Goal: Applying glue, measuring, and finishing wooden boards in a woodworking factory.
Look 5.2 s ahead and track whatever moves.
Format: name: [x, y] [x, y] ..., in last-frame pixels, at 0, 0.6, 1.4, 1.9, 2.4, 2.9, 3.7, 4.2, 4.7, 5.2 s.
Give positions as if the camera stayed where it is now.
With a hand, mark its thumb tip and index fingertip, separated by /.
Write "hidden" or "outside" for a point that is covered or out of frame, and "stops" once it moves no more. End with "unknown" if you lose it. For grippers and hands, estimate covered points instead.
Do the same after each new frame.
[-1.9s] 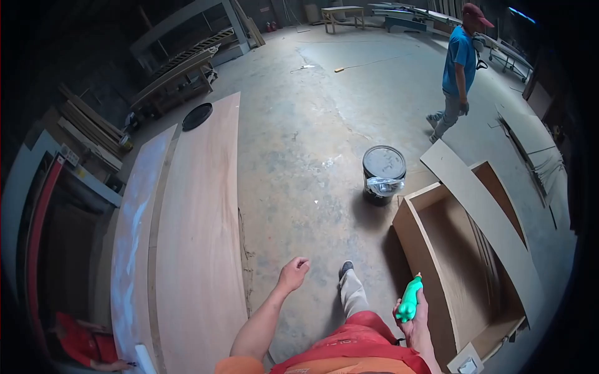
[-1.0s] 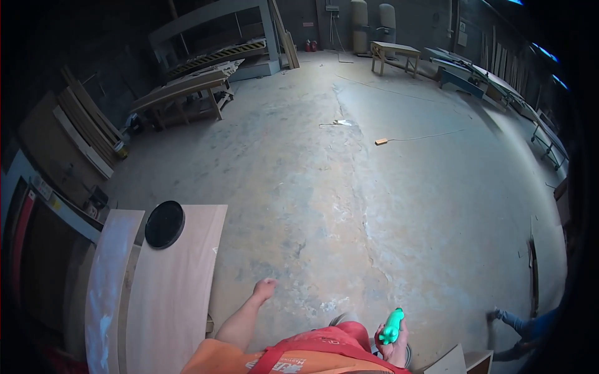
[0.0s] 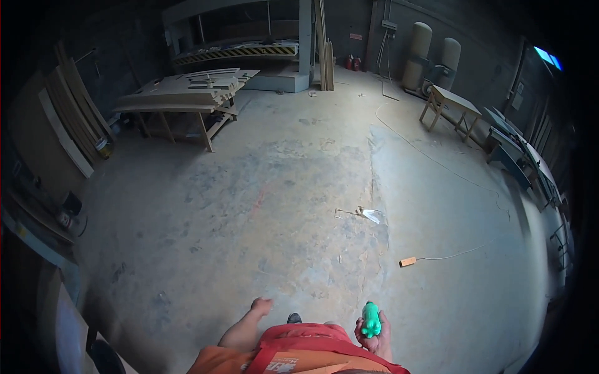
green glue bottle: [371, 320] [349, 148] [321, 86] [304, 61] [286, 55] [260, 52] [225, 53] [209, 58] [208, 61] [223, 63]
pale board with a brown center strip: hidden [215, 73] [215, 73] [215, 73] [215, 73] [211, 78] [209, 85] [211, 87] stops
left hand: [273, 301]/[272, 303] [274, 224]/[273, 231] [286, 84]/[285, 87] [272, 82]/[264, 82] [242, 71]/[242, 74] [235, 76]/[233, 78] [221, 76]/[218, 77] [220, 75]/[218, 76] [222, 69]/[225, 71] [228, 66]/[230, 71]
right hand: [385, 310]/[369, 315] [354, 141]/[346, 147] [324, 82]/[320, 87] [306, 58]/[304, 62] [287, 53]/[285, 56] [258, 51]/[258, 53] [222, 52]/[224, 54] [208, 55]/[210, 59] [204, 60]/[209, 62] [223, 63]/[225, 65]

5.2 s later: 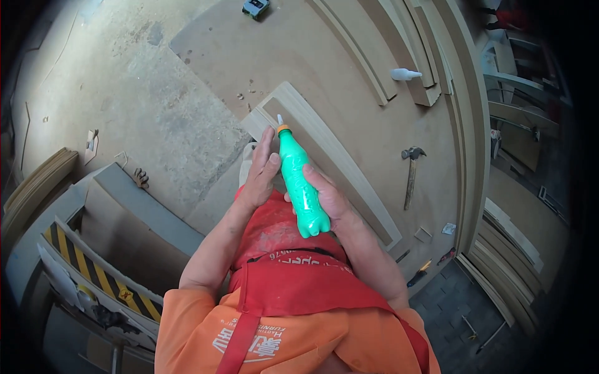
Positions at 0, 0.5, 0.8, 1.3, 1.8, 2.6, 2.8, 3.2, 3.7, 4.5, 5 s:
green glue bottle: [301, 183] [302, 165] [299, 168] [295, 166] [297, 169] [356, 233] [367, 248] [379, 264] [390, 274] [450, 220] [450, 222]
left hand: [276, 155]/[269, 130] [279, 135]/[268, 116] unknown
right hand: [311, 164]/[290, 176] [317, 147]/[284, 165] [317, 148]/[285, 168] [310, 145]/[284, 167] [308, 146]/[285, 166] [363, 215]/[345, 229] [373, 232]/[357, 243] [386, 252]/[373, 260] [397, 264]/[386, 270] [444, 219]/[450, 216] [437, 222]/[443, 222]

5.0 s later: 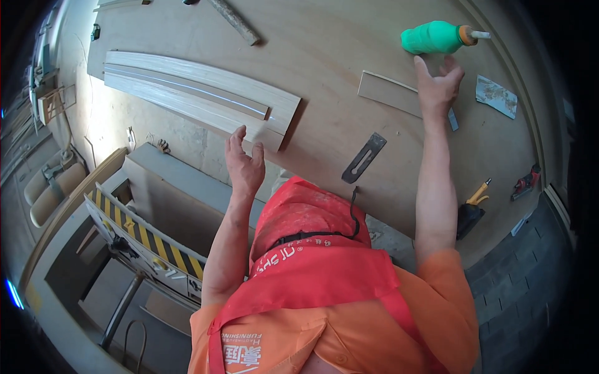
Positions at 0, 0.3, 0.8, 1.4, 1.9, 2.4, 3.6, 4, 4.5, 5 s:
left hand: [259, 145]/[245, 129] [263, 158]/[249, 142] [253, 174]/[238, 162] [238, 182]/[226, 175] [237, 188]/[225, 181] [240, 188]/[229, 181] [243, 167]/[242, 159] [223, 174]/[227, 170] [191, 178]/[190, 169] [148, 152]/[153, 150]
right hand: [417, 58]/[440, 57] [308, 140]/[310, 138] [293, 139]/[288, 134] [298, 133]/[294, 131] [288, 127]/[284, 128] [292, 128]/[289, 128] [313, 181]/[317, 179] [224, 178]/[228, 174] [153, 176]/[163, 171] [110, 131]/[116, 125]

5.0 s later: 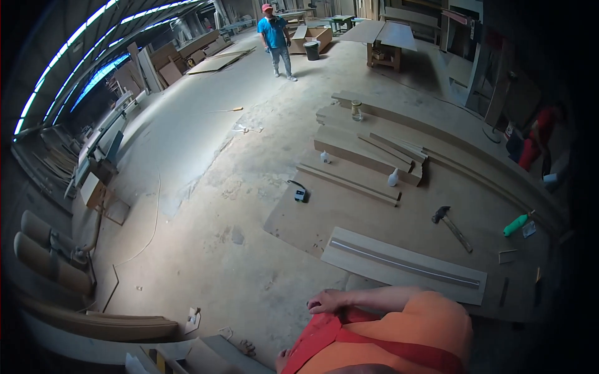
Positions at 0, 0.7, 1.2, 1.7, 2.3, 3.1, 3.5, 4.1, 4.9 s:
tape measure with wrist strap: [300, 195] [304, 196] [311, 199] [310, 206] [225, 184] [232, 181] [231, 182] [228, 187] [226, 181]
left hand: [290, 351]/[288, 351] [212, 291]/[213, 297] [180, 233]/[180, 241] [205, 207]/[203, 212] [232, 169]/[240, 178] [231, 183]/[236, 195] [231, 182]/[236, 195] [231, 187]/[231, 198] [230, 179]/[227, 189]
right hand: [312, 313]/[312, 309] [295, 205]/[302, 195] [300, 206]/[306, 201] [299, 210]/[308, 206] [224, 189]/[234, 188] [223, 183]/[236, 175] [223, 182]/[239, 175] [221, 186]/[235, 180] [218, 183]/[233, 178]

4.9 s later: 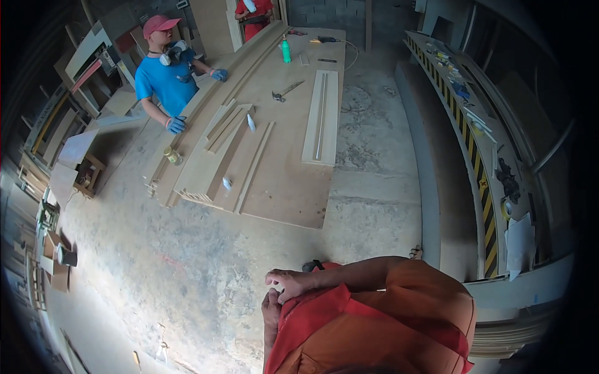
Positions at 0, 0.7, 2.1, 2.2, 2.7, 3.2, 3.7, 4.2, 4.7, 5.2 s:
tape measure with wrist strap: [277, 288] [278, 301] [210, 361] [180, 350] [109, 307] [100, 305] [75, 272] [58, 247] [59, 249] [45, 215]
left hand: [269, 289]/[283, 294] [270, 294]/[281, 296] [202, 348]/[207, 349] [187, 342]/[192, 343] [109, 304]/[111, 305] [100, 297]/[102, 299] [74, 268]/[76, 270] [58, 244]/[60, 246] [59, 246]/[61, 246] [45, 214]/[45, 214]
right hand: [282, 301]/[268, 283] [277, 296]/[268, 281] [153, 300]/[162, 298] [137, 293]/[147, 291] [96, 275]/[101, 277] [76, 250]/[81, 252] [67, 234]/[71, 235] [58, 222]/[61, 222] [48, 218]/[51, 219] [47, 210]/[49, 211]

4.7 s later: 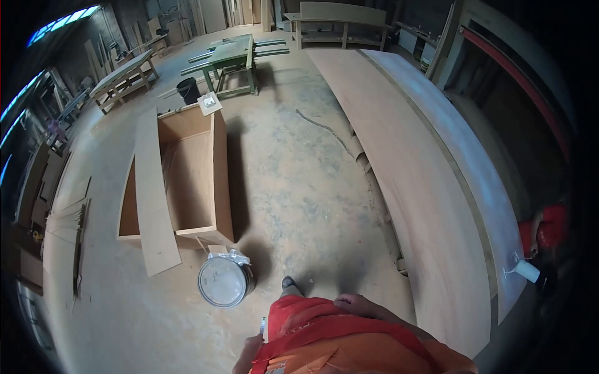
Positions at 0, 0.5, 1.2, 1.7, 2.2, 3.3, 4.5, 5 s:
tape measure with wrist strap: [258, 338] [272, 146] [289, 64] [301, 51] [318, 48] [330, 22] [334, 6] [332, 6]
left hand: [269, 338]/[270, 340] [275, 141]/[278, 147] [292, 63]/[292, 64] [302, 36]/[301, 38] [319, 38]/[318, 38] [324, 16]/[324, 17] [327, 5]/[327, 4] [327, 5]/[328, 4]
right hand: [338, 303]/[338, 303] [306, 165]/[307, 172] [290, 61]/[286, 65] [301, 49]/[299, 51] [317, 48]/[317, 48] [329, 21]/[329, 23] [333, 5]/[334, 7] [333, 6]/[334, 7]

